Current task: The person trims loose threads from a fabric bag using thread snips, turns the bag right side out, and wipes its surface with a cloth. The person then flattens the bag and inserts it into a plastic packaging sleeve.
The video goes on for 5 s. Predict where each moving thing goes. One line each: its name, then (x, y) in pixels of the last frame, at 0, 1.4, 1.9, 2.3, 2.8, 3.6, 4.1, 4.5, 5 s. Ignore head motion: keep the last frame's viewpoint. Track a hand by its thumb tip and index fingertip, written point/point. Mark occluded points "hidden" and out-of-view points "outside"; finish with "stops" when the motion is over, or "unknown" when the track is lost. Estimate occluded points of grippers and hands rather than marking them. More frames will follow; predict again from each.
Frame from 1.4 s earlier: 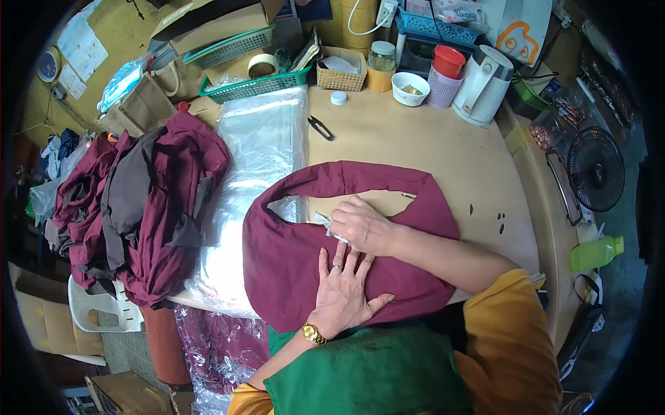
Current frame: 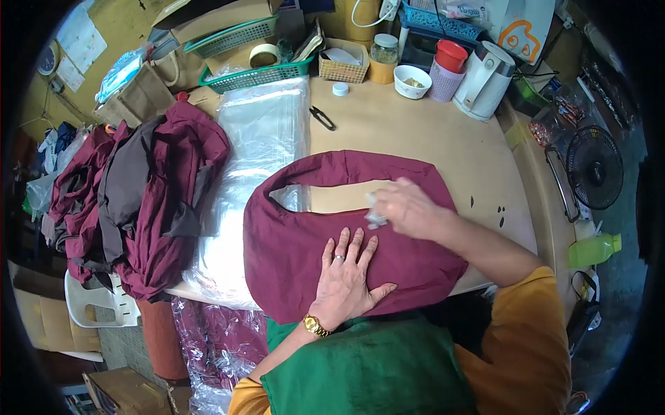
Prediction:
small white wiping cloth: (375, 213) (383, 211) (351, 212) (373, 200) (384, 197) (377, 183) (390, 183) (362, 223) (373, 206)
left hand: (394, 285)/(372, 237) (394, 286)/(372, 239) (395, 285)/(373, 240) (379, 266)/(361, 220) (360, 272)/(356, 244) (347, 232)/(347, 207) (352, 237)/(355, 212) (361, 249)/(347, 216) (363, 253)/(343, 208)
right hand: (386, 220)/(381, 217) (392, 215)/(388, 212) (362, 221)/(359, 215) (386, 205)/(384, 202) (390, 194)/(388, 189) (382, 180)/(380, 176) (394, 172)/(391, 169) (377, 220)/(375, 218) (360, 221)/(357, 222)

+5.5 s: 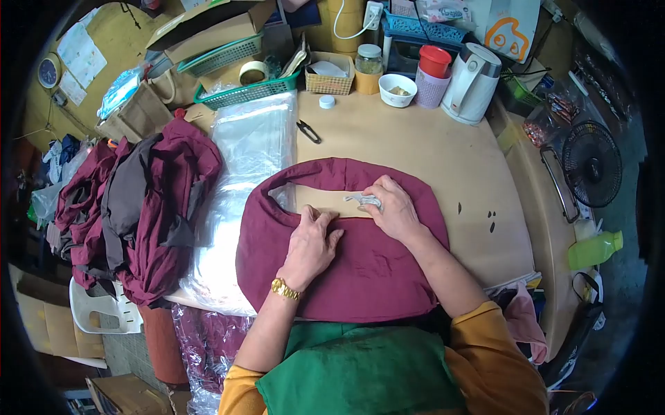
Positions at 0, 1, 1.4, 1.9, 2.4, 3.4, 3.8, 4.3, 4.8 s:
maroon fabric shoulder bag: (343, 251) (345, 262) (346, 264) (356, 268) (353, 269) (354, 269) (340, 266) (307, 258) (298, 268)
small white wiping cloth: (365, 201) (334, 241) (334, 244) (303, 204) (296, 212) (311, 240) (288, 210) (328, 184) (364, 163)
left hand: (340, 235)/(332, 213) (322, 243)/(320, 234) (300, 227)/(286, 198) (308, 252)/(292, 212) (309, 253)/(290, 207) (309, 253)/(286, 205) (282, 242)/(261, 196) (355, 233)/(348, 212) (343, 248)/(340, 226)
right hand: (371, 199)/(371, 195) (339, 239)/(340, 240) (345, 243)/(342, 245) (311, 198)/(311, 198) (302, 214)/(299, 210) (324, 243)/(326, 246) (304, 202)/(305, 204) (340, 192)/(352, 179) (360, 171)/(363, 168)

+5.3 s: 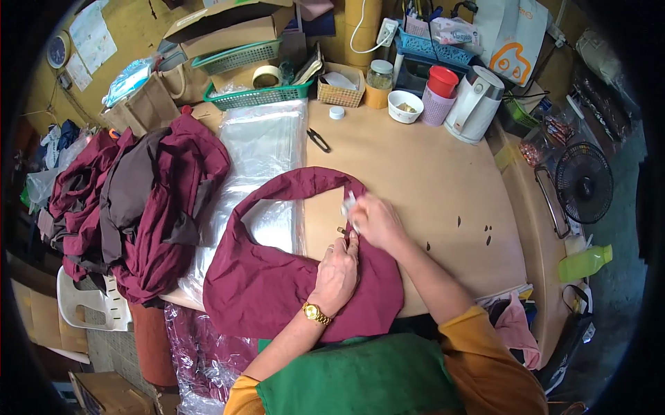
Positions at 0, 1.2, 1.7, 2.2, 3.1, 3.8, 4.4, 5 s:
maroon fabric shoulder bag: (304, 272) (305, 275) (305, 274) (306, 277) (313, 264) (326, 244) (335, 241) (358, 245)
small white wiping cloth: (350, 207) (341, 197) (350, 232) (339, 228) (358, 244) (388, 148) (387, 139) (387, 139)
left hand: (349, 256)/(349, 234) (349, 266)/(351, 242) (350, 265)/(352, 240) (350, 267)/(352, 239) (268, 233)/(270, 216) (307, 319)/(327, 272) (248, 285)/(251, 279) (272, 294)/(259, 285)
right hand: (356, 215)/(357, 213) (345, 201)/(347, 202) (354, 235)/(358, 235) (347, 225)/(350, 226) (371, 246)/(369, 240) (399, 172)/(402, 157) (415, 241)/(439, 211) (432, 268)/(452, 228)

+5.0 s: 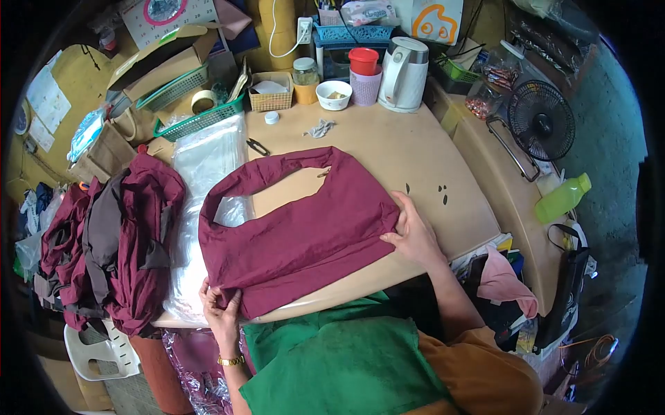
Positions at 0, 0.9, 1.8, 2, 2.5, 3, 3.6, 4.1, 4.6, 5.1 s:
maroon fabric shoulder bag: (303, 232) (296, 234) (298, 242) (297, 237) (295, 237) (301, 229) (295, 244) (289, 246) (300, 240) (308, 241)
left hand: (239, 295)/(227, 289) (210, 302)/(209, 279) (223, 196)/(240, 198) (202, 213)/(214, 207) (193, 224)/(207, 209) (224, 199)/(234, 191) (214, 224)/(226, 212) (211, 222)/(232, 232) (216, 221)/(224, 214) (307, 239)/(295, 206)
right hand: (386, 238)/(395, 195) (387, 231)/(380, 223) (318, 151)/(302, 174) (364, 144)/(330, 150) (358, 155)/(334, 149) (349, 149)/(327, 150) (230, 186)/(239, 185) (213, 191)/(231, 192) (329, 153)/(340, 161) (328, 211)/(339, 204)

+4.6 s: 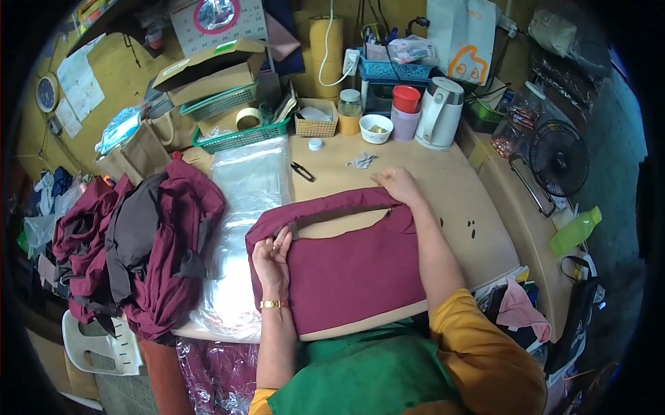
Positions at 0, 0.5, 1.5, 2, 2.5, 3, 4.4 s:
maroon fabric shoulder bag: (343, 265) (352, 266) (362, 271) (351, 259) (348, 254) (346, 254) (342, 247)
left hand: (263, 239)/(272, 233) (351, 264)/(342, 232) (315, 350)/(324, 306) (266, 319)/(260, 295) (256, 300)/(256, 303) (282, 318)/(276, 290) (258, 309)/(231, 285)
right hand: (372, 185)/(383, 193) (375, 239)/(386, 233) (437, 264)/(436, 237) (432, 276)/(429, 244) (439, 259)/(429, 255) (353, 310)/(352, 278) (402, 264)/(406, 226)

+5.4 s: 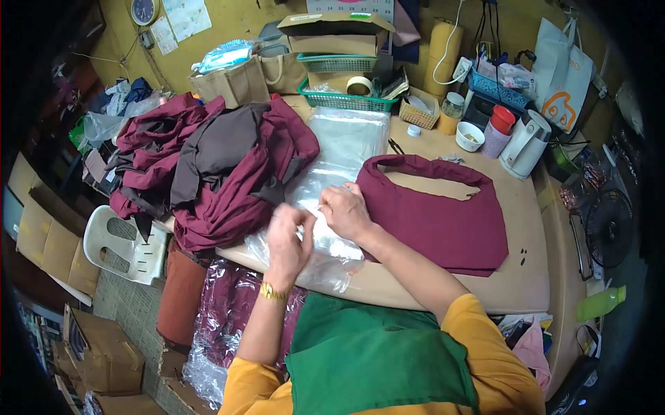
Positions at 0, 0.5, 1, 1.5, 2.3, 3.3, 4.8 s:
clear plastic packaging sleeve: (324, 202) (325, 193) (323, 198) (322, 200) (307, 235) (248, 275) (391, 295)
left hand: (311, 218)/(307, 216) (312, 214)/(310, 205) (293, 225)/(293, 206) (272, 234)/(279, 224) (273, 252)/(274, 259) (345, 286)/(346, 283) (418, 260)/(407, 270)
right hand: (319, 213)/(324, 206) (309, 285)/(306, 283) (300, 234)/(305, 202) (300, 232)/(300, 199) (282, 250)/(276, 243) (324, 267)/(317, 276) (441, 257)/(441, 263)

